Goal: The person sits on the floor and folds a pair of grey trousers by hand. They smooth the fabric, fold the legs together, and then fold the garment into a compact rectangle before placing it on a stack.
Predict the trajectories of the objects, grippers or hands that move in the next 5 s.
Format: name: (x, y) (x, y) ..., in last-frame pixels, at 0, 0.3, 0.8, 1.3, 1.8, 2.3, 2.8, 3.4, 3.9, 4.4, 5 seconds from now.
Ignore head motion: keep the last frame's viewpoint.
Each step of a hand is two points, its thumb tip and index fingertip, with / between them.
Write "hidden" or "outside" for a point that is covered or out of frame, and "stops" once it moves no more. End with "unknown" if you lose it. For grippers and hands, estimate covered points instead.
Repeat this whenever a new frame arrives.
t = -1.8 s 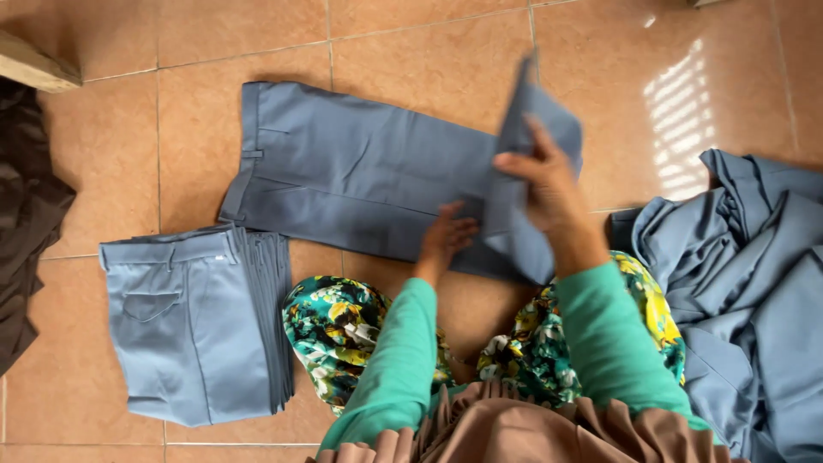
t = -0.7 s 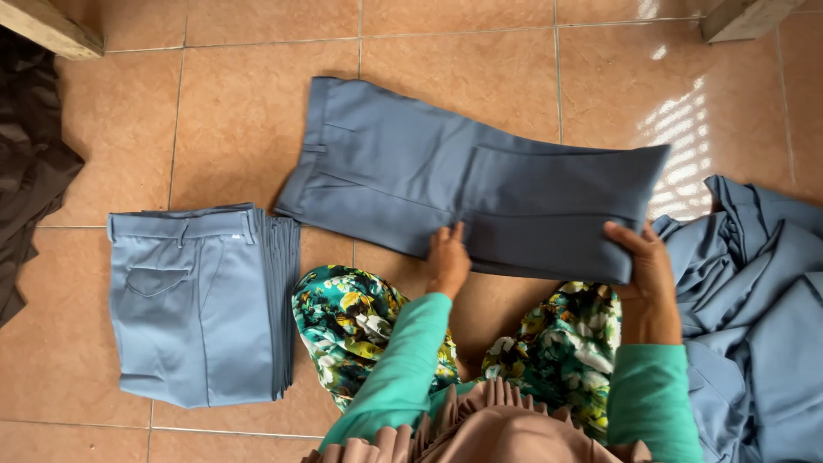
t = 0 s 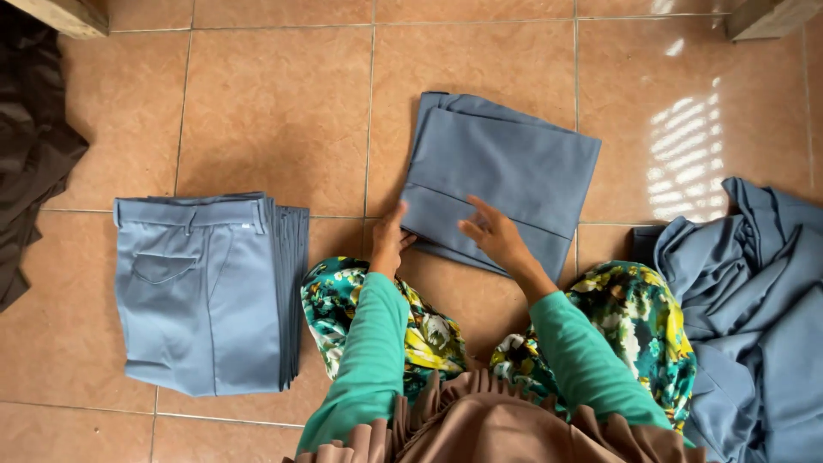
grey-blue trousers: (499, 183) (491, 187) (488, 195) (416, 187) (474, 198) (482, 233) (352, 210) (200, 297) (192, 294) stops
left hand: (405, 199)/(399, 210) (400, 223)/(395, 224) (434, 235)/(413, 239) (453, 197)/(447, 184) (455, 257)/(452, 279) (466, 259)/(442, 244) (265, 253)/(249, 216) (207, 371)/(189, 375) (214, 357)/(164, 365) (253, 284)/(209, 275) (332, 228)/(304, 207)
right hand: (456, 222)/(470, 199) (495, 273)/(515, 234) (500, 287)/(515, 235) (465, 271)/(459, 260) (499, 255)/(494, 260) (556, 214)/(552, 218) (451, 88)/(451, 77) (261, 203)/(272, 164) (261, 213)/(242, 185) (269, 244)/(252, 217) (358, 208)/(358, 176)

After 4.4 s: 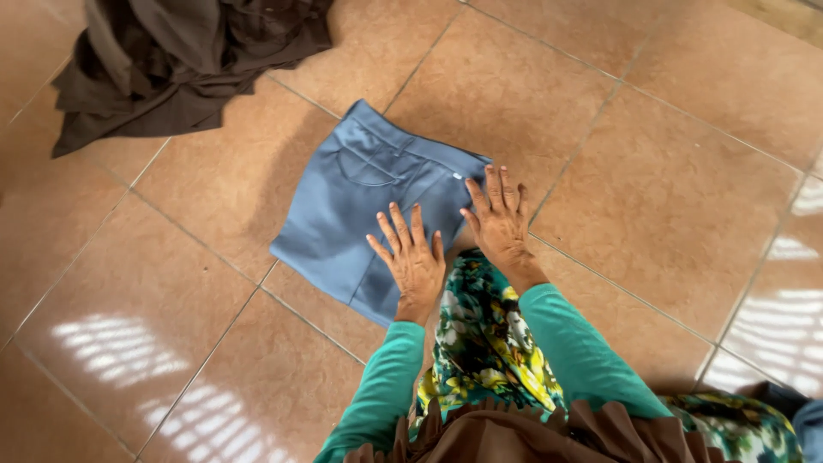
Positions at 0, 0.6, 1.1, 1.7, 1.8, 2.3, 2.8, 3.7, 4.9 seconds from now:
left hand: (436, 234)/(415, 207) (531, 228)/(524, 198) (633, 291)/(640, 259) (751, 404)/(773, 375) outside outside outside outside outside
right hand: (463, 209)/(469, 181) (548, 223)/(570, 198) (662, 296)/(695, 285) (785, 429)/outside outside outside outside outside outside

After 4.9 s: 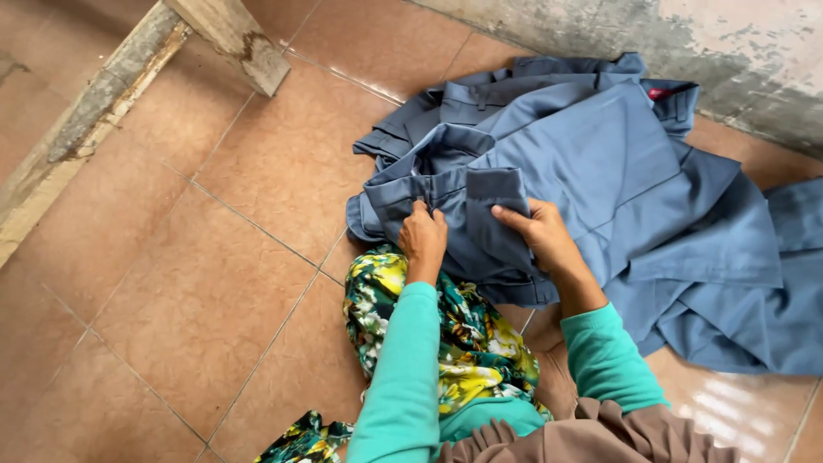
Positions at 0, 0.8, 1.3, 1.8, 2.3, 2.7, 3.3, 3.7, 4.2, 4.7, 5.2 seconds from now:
grey-blue trousers: (527, 186) (487, 171) (446, 193) (367, 218) (325, 259) (294, 281) (268, 295) (216, 347) (213, 341) (219, 343) (208, 345)
left hand: (437, 211)/(426, 213) (320, 244)/(335, 245) (266, 234)/(277, 244) (206, 323)/(217, 329) (149, 431)/(156, 444) outside (212, 396)/(234, 381) (183, 454)/(202, 446) (265, 373)/(271, 383) (240, 400)/(248, 409) (184, 398)/(193, 401)
right hand: (493, 210)/(497, 212) (336, 251)/(323, 237) (425, 251)/(395, 214) (322, 295)/(307, 256) (304, 326)/(279, 320) (308, 329)/(306, 327) (324, 314)/(319, 312) (308, 310)/(307, 310) (317, 265)/(293, 229) (349, 223)/(372, 214) (356, 221)/(363, 217)

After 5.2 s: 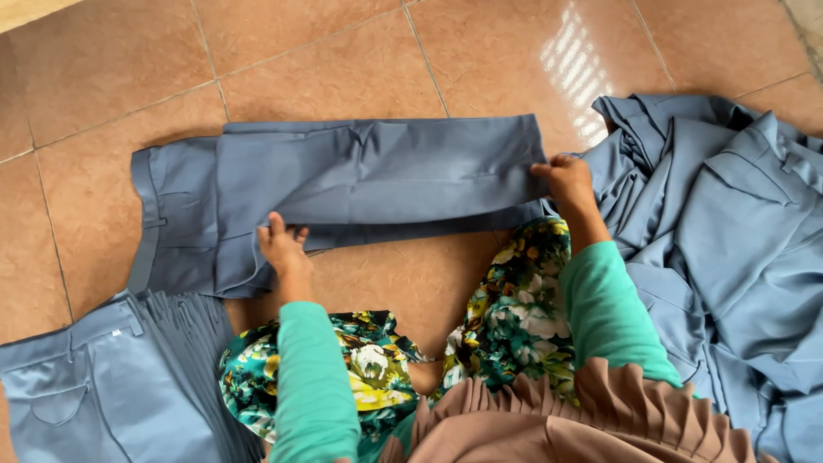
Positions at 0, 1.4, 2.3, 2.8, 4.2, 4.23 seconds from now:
grey-blue trousers: (341, 186) (380, 195) (346, 188) (347, 189) (379, 197) (378, 197)
left hand: (272, 211)/(273, 217) (399, 241)/(407, 261) (333, 194)/(361, 202) (358, 238)/(332, 215) (311, 264)/(279, 265) (314, 261)/(280, 262)
right hand: (531, 167)/(537, 168) (612, 161)/(622, 158) (387, 188)/(387, 151) (505, 187)/(523, 170) (417, 282)/(418, 238) (415, 284)/(416, 239)

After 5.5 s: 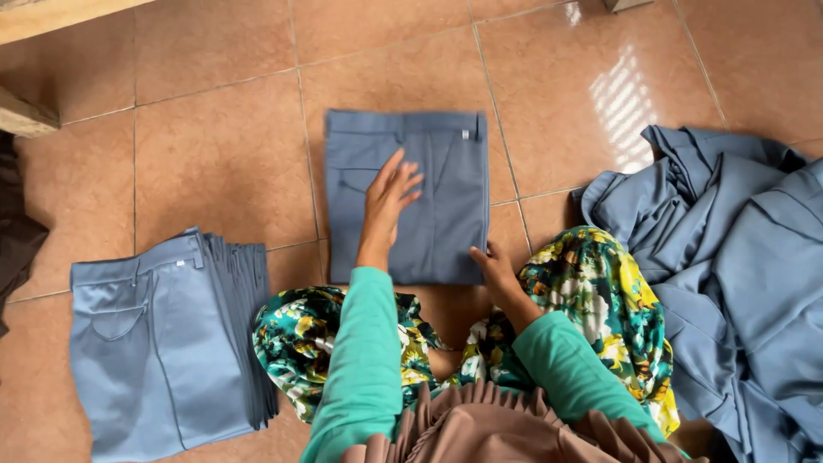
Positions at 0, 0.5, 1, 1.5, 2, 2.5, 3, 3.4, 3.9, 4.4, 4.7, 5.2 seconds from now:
grey-blue trousers: (409, 197) (413, 196) (415, 195) (414, 195) (412, 206) (411, 240) (70, 345) (159, 350) (136, 355) stops
left hand: (405, 167)/(399, 153) (332, 255)/(335, 245) (336, 255)/(336, 256) (396, 259)/(410, 274) (428, 257)/(411, 271) (367, 266)/(368, 268) (94, 428)/(93, 450) (180, 425)/(168, 435) (175, 382)/(126, 392) (250, 274)/(210, 264) (306, 247)/(273, 234) (414, 209)/(392, 186)
right hand: (469, 243)/(479, 234) (492, 260)/(497, 249) (495, 266)/(502, 264) (487, 268)/(498, 270) (476, 250)/(489, 246) (484, 182)/(492, 174) (148, 197)/(143, 171) (200, 263)/(214, 224) (211, 278)/(188, 243) (269, 245)/(257, 206) (326, 229)/(324, 189) (438, 199)/(456, 163)

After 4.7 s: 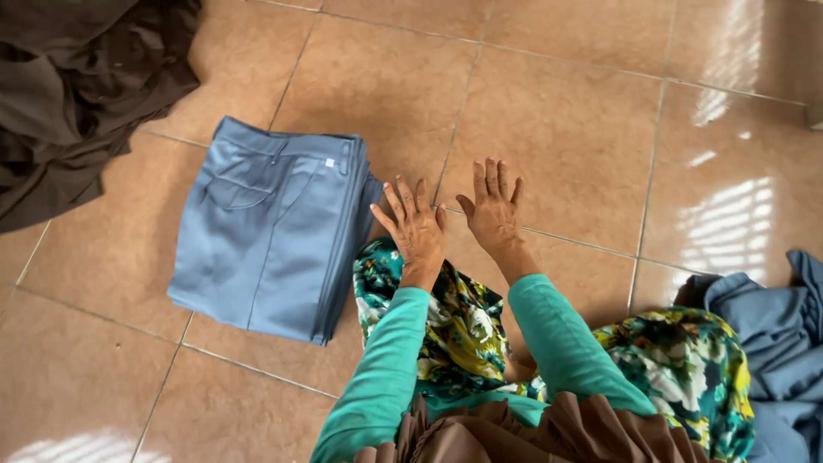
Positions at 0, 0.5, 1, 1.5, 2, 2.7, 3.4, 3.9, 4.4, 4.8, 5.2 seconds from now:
grey-blue trousers: hidden hidden outside outside outside outside outside (785, 456) outside outside (796, 443)
left hand: (439, 206)/(420, 181) (545, 219)/(536, 190) (708, 281)/(714, 246) outside outside (801, 434)/(784, 405) outside/(819, 401) (734, 311)/(736, 291) (745, 329)/(808, 299) (735, 336)/(744, 327) (750, 360)/(743, 346)
right hand: (456, 199)/(477, 163) (570, 220)/(603, 196) (731, 296)/(785, 289) outside outside outside outside (790, 462)/(780, 431) (795, 366)/(786, 341) (810, 362)/(790, 344) (738, 334)/(734, 331)

